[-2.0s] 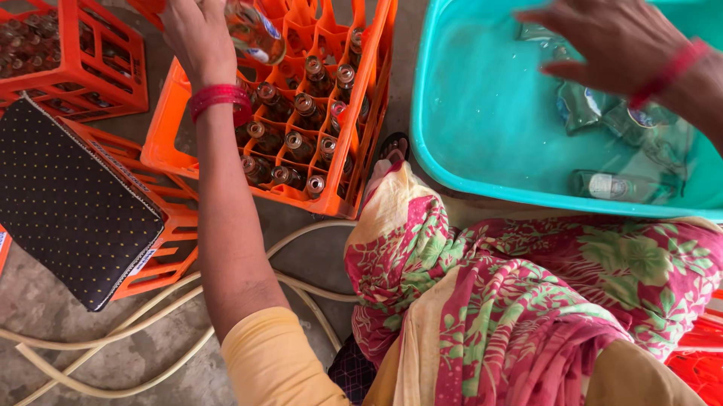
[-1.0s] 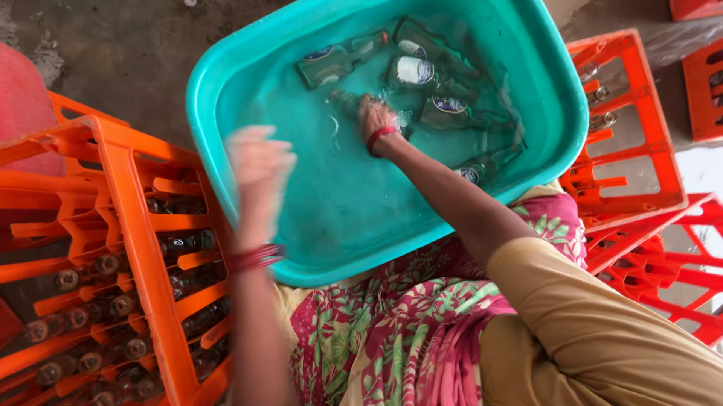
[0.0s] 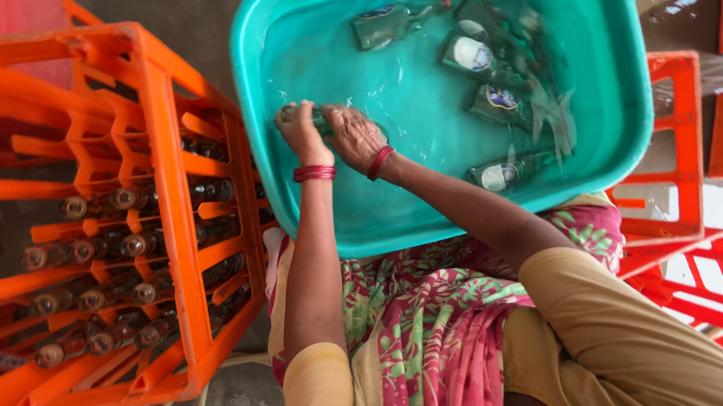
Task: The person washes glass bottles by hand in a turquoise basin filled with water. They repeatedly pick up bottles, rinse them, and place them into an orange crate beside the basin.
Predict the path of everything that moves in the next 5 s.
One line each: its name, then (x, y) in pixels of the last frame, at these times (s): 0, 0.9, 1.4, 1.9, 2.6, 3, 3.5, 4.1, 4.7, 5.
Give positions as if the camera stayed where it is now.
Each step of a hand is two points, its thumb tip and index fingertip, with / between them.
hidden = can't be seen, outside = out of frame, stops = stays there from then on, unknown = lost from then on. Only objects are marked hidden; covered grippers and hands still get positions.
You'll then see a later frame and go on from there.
clear glass bottle with blue label: (337, 124) (335, 120) (335, 143) (357, 136) (344, 84) (356, 92) (386, 76) (363, 124) (563, 74) (636, 102)
left hand: (304, 103)/(292, 103) (318, 97)/(301, 98) (292, 93)/(289, 94) (315, 97)/(307, 93) (295, 65)/(304, 34) (263, 66)/(276, 53) (281, 61)/(290, 49) (352, 36)/(341, 23) (384, 59)/(367, 26) (340, 159)/(337, 148)
right hand: (329, 140)/(325, 107) (341, 137)/(340, 117) (343, 147)/(336, 144) (347, 135)/(350, 109) (387, 105)/(386, 43) (428, 91)/(410, 29) (458, 76)/(442, 7) (402, 113)/(384, 72) (512, 62)/(525, 4) (580, 91)/(606, 41)

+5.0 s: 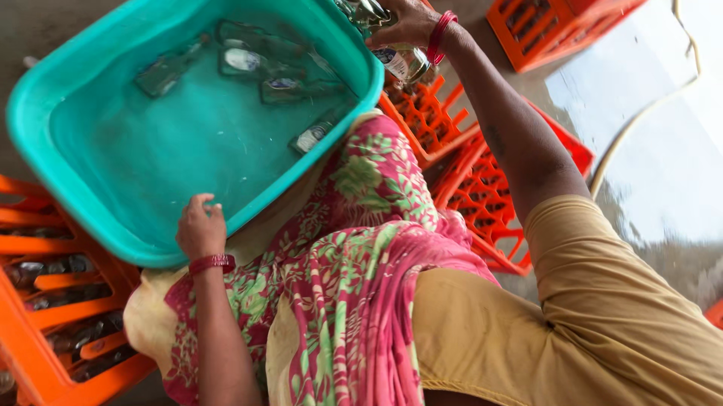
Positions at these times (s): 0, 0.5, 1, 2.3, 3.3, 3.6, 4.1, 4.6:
clear glass bottle with blue label: (386, 39) (429, 133) (421, 150) (451, 146) (256, 123) (261, 126) (257, 119) (262, 120)
left hand: (214, 206)/(206, 198) (204, 204)/(202, 200) (199, 219)/(199, 211) (210, 210)/(210, 206) (193, 166)/(174, 158) (156, 156)/(130, 144) (158, 153)/(133, 142) (153, 155)/(127, 144)
right hand: (370, 50)/(366, 4) (424, 142)/(418, 128) (415, 158)/(412, 151) (442, 151)/(444, 145) (265, 134)/(240, 115) (268, 143)/(249, 118) (264, 138)/(243, 114) (264, 130)/(249, 110)

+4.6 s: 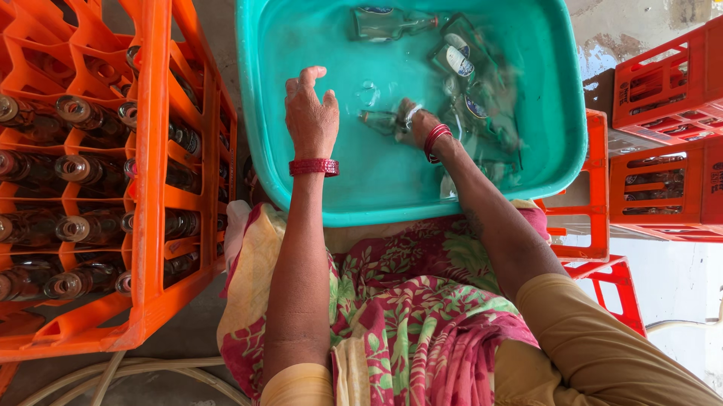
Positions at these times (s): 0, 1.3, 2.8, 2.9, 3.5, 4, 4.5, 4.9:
clear glass bottle with blue label: (402, 125) (405, 120) (362, 107) (350, 77) (439, 30) (450, 98) (447, 93) (450, 87)
left hand: (329, 94)/(321, 72) (331, 95)/(323, 74) (325, 88)/(317, 66) (318, 85)/(311, 63) (313, 84)/(306, 63) stops
right hand: (397, 134)/(399, 110) (402, 124)/(397, 111) (348, 116)/(361, 86) (345, 89)/(357, 60) (440, 18)/outside (429, 110)/(425, 71) (429, 114)/(414, 77) (435, 112)/(417, 71)

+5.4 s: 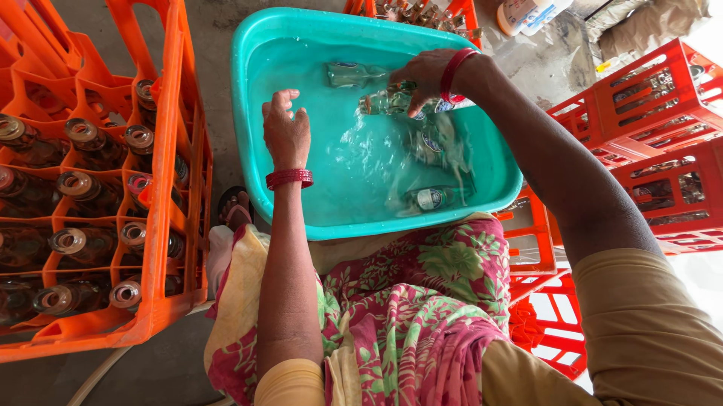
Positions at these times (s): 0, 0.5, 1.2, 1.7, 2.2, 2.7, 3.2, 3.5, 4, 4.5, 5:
clear glass bottle with blue label: (416, 101) (417, 85) (422, 67) (381, 87) (372, 118) (384, 129) (396, 123) (393, 124) (386, 122) (194, 14) (99, 65)
left hand: (300, 110)/(294, 94) (301, 109)/(294, 92) (327, 105)/(326, 102) (316, 101)/(330, 107) (311, 101)/(300, 97) (332, 111)/(322, 116) (331, 110)/(324, 100) (333, 113)/(326, 99) (360, 110)/(342, 90) outside (87, 68)/(49, 40)
right hand: (412, 119)/(390, 86) (416, 108)/(392, 72) (414, 103)/(382, 74) (350, 115)/(350, 103) (405, 142)/(404, 102) (403, 162)/(411, 128) (406, 155)/(420, 117) (403, 157)/(415, 120) (393, 156)/(407, 120) (389, 148)/(388, 122) (402, 153)/(401, 133)

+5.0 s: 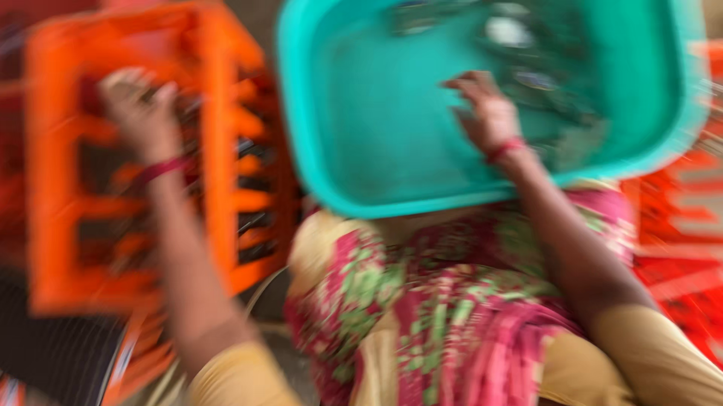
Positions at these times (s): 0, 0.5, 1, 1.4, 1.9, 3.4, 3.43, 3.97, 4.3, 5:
clear glass bottle with blue label: (152, 107) (182, 125) stops
clear glass bottle with blue label: (542, 92) (527, 102) (509, 92) (425, 112) (379, 91) (386, 119) (385, 118) (403, 122) (412, 118) (385, 113)
left hand: (168, 97)/(138, 86) (143, 122)/(140, 116) (433, 123)/(431, 104) (405, 109)/(403, 103) (363, 91)/(347, 75) (374, 76)/(365, 77) (376, 75)/(365, 75) (375, 84)/(365, 78) (385, 88)/(380, 77) (371, 85)/(356, 77)
right hand: (453, 108)/(444, 86) (523, 100)/(533, 77) (511, 106)/(523, 79) (431, 111)/(424, 86) (377, 111)/(380, 86) (377, 135)/(378, 121) (377, 134)/(375, 122) (398, 132)/(401, 106) (408, 120)/(402, 99) (377, 131)/(390, 95)

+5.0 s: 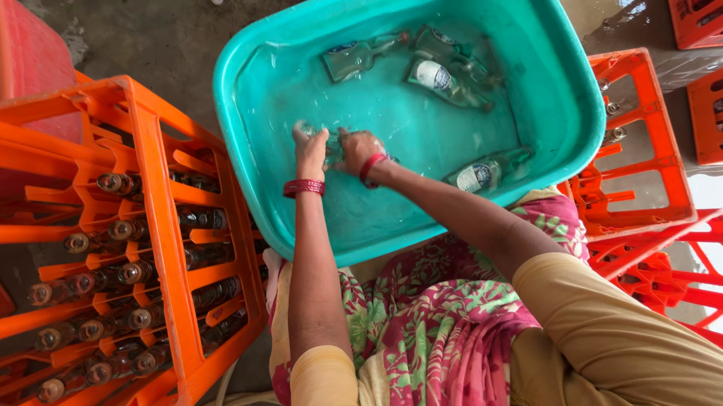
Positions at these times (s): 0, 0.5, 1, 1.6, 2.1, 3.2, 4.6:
clear glass bottle with blue label: (339, 149) (383, 92) (417, 86) (449, 80) (458, 72) (452, 61) (379, 100)
left hand: (322, 125)/(306, 118) (278, 109)/(271, 94) (278, 102)/(274, 87) (278, 101)/(275, 86) (282, 102)/(280, 86) (289, 101)/(286, 85) (336, 95)/(366, 88)
right hand: (335, 167)/(341, 131) (378, 77)/(368, 51) (398, 102)/(387, 59) (432, 104)/(405, 66) (450, 100)/(414, 63) (465, 86)/(421, 54) (370, 129)/(345, 81)

